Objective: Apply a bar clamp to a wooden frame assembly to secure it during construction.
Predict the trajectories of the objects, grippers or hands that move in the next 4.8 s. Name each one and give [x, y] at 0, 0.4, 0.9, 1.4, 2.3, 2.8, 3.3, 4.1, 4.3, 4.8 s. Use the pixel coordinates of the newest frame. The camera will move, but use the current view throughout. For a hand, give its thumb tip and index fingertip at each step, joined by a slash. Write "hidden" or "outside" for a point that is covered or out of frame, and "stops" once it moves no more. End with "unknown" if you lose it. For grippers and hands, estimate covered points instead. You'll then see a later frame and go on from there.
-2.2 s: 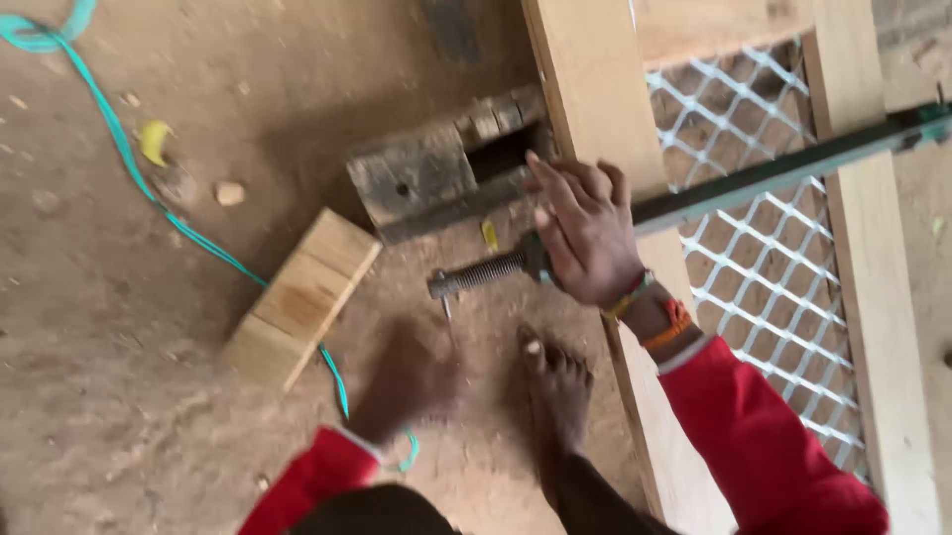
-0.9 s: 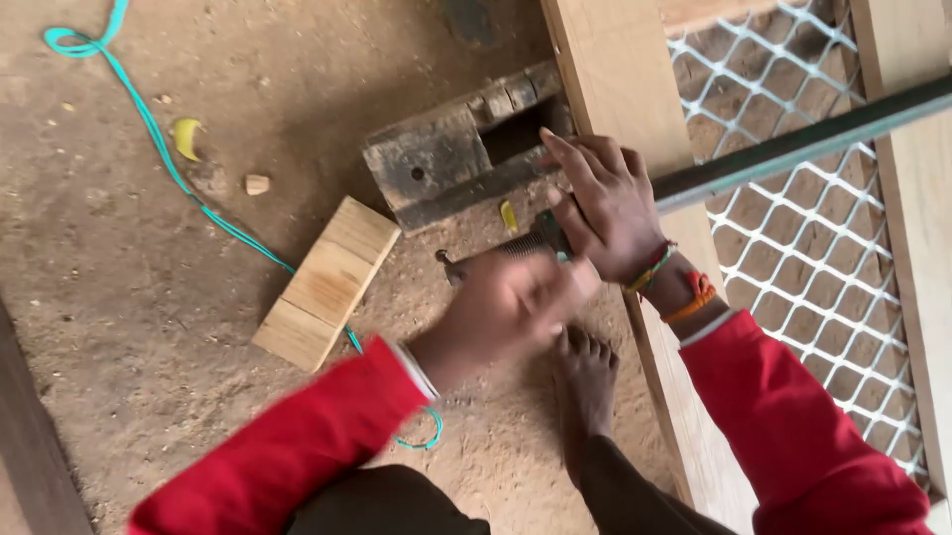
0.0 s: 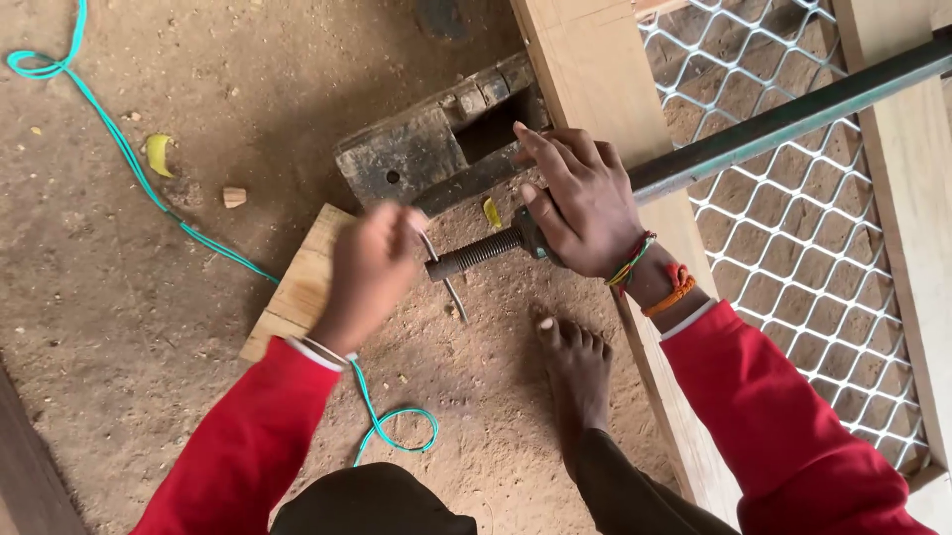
green metal bar clamp: [773, 128] [778, 126] [764, 129] [778, 122] [762, 129] [762, 128] [767, 124] [764, 126] [766, 127] [754, 131]
left hand: [430, 224]/[425, 227] [463, 401]/[460, 380] [445, 256]/[449, 258] [401, 425]/[391, 437] [448, 231]/[438, 238] [477, 241]/[474, 257] [473, 337]/[483, 325] [470, 313]/[458, 307] [459, 265]/[450, 246] [508, 347]/[502, 344]

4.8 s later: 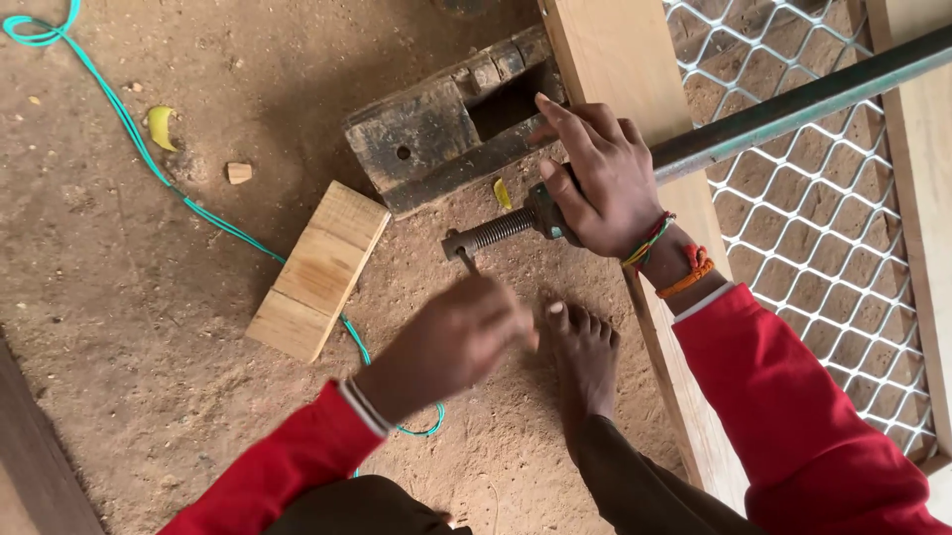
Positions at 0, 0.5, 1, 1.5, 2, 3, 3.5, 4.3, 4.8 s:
green metal bar clamp: [788, 110] [785, 114] [780, 114] [778, 114] [780, 116] [776, 119] [794, 101] [796, 86] [827, 103]
left hand: [522, 334]/[516, 330] [488, 341]/[480, 326] [474, 255]/[451, 225] [455, 193]/[455, 195] [505, 322]/[499, 307] [489, 358]/[489, 358] [499, 337]/[486, 326] [552, 241]/[535, 136] [941, 106]/outside
right hand: [543, 164]/[545, 90] [544, 166]/[545, 96] [542, 168]/[542, 96] [541, 168]/[542, 97] [544, 170]/[545, 97] [547, 174]/[546, 100] [534, 173]/[538, 103] [869, 258]/outside [892, 77]/[901, 90]

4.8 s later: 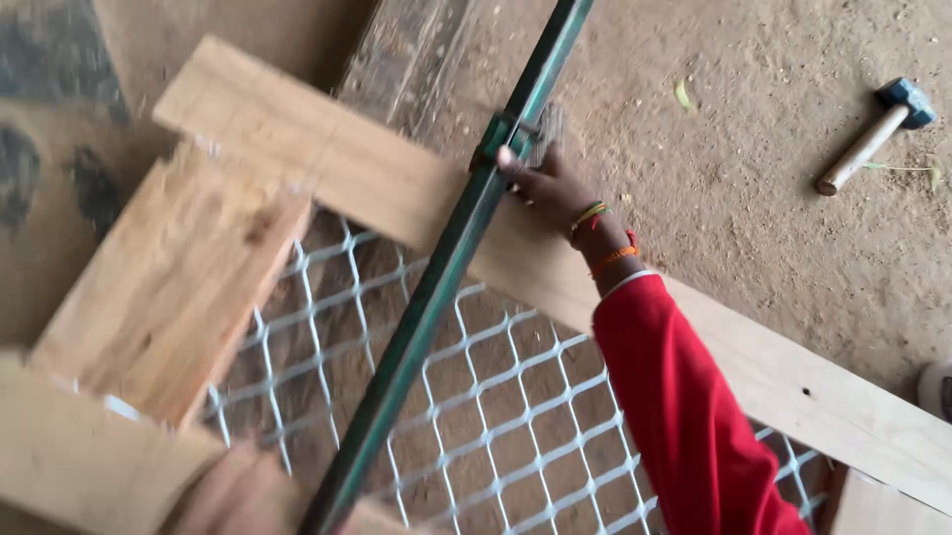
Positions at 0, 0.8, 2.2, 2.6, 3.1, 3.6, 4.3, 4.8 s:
green metal bar clamp: [409, 349] [481, 266] [492, 259] [490, 263] stops
small wooden spacer block: [547, 131] [558, 144] [623, 202] [573, 210] [572, 210] [571, 210] [596, 112] hidden
left hand: [353, 526]/[263, 420] [522, 177]/[494, 143] [545, 173]/[503, 162] [540, 172]/[506, 171] [548, 173]/[507, 175] [549, 159]/[505, 171] [540, 158]/[503, 162] [543, 164]/[506, 167]
right hand: [508, 166]/[542, 140] [531, 158]/[569, 143] [654, 190]/[627, 162] [610, 211]/[572, 196] [608, 209]/[577, 202] [609, 200]/[576, 196] [547, 145]/[545, 113] [549, 148]/[550, 120]

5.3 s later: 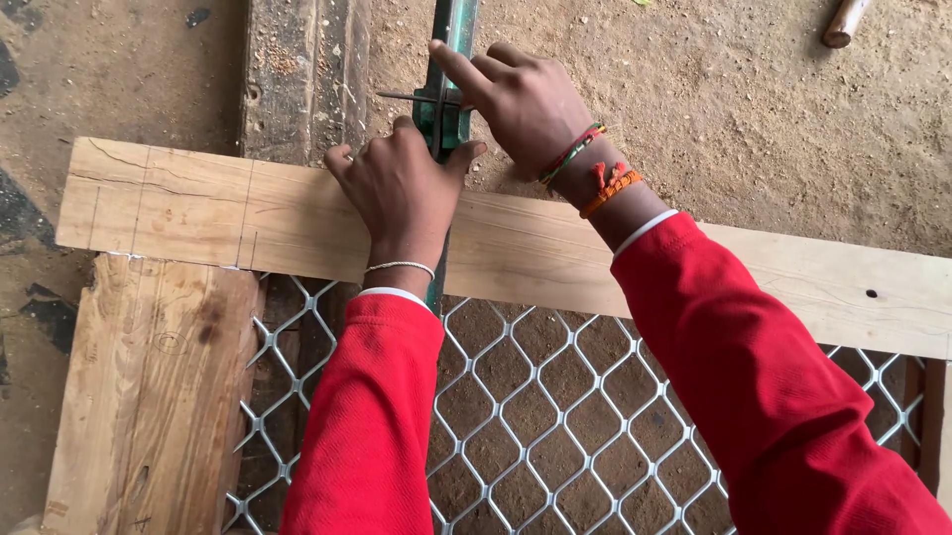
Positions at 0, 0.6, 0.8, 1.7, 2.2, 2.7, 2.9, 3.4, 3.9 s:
green metal bar clamp: [437, 282] [401, 326] [401, 326] outside outside outside outside outside outside
left hand: [477, 149]/[423, 155] [464, 400]/[375, 331] outside outside outside outside outside outside outside
right hand: [472, 104]/[442, 38] [549, 288]/[546, 197] [547, 401]/[530, 321] outside outside outside outside outside outside

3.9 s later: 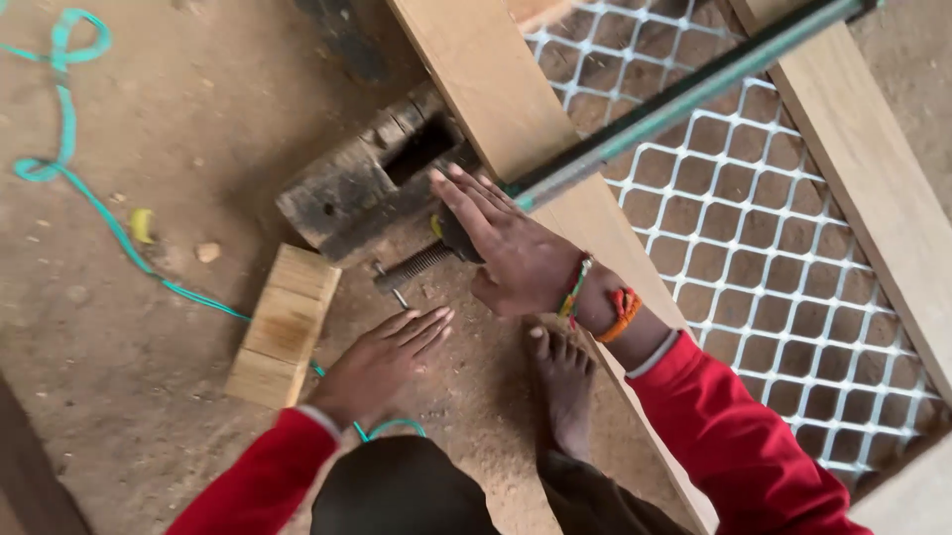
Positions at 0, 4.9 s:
green metal bar clamp: [669, 107] [759, 99]
left hand: [416, 372]/[450, 330] [364, 267]/[376, 266]
right hand: [486, 273]/[443, 171] [503, 314]/[467, 215]

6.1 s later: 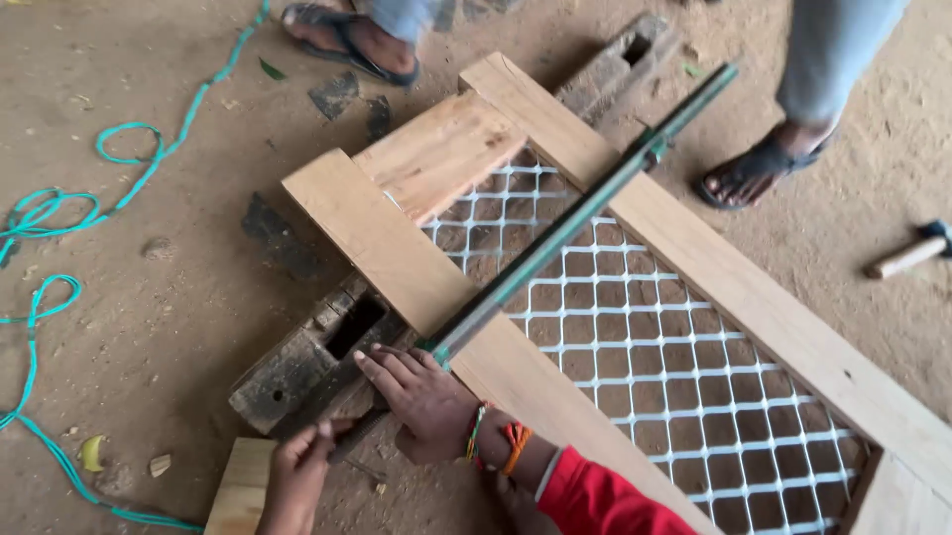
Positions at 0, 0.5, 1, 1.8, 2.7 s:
left hand: [329, 424]/[341, 426] [292, 397]/[297, 421] outside [331, 442]/[342, 438] outside/[398, 512]

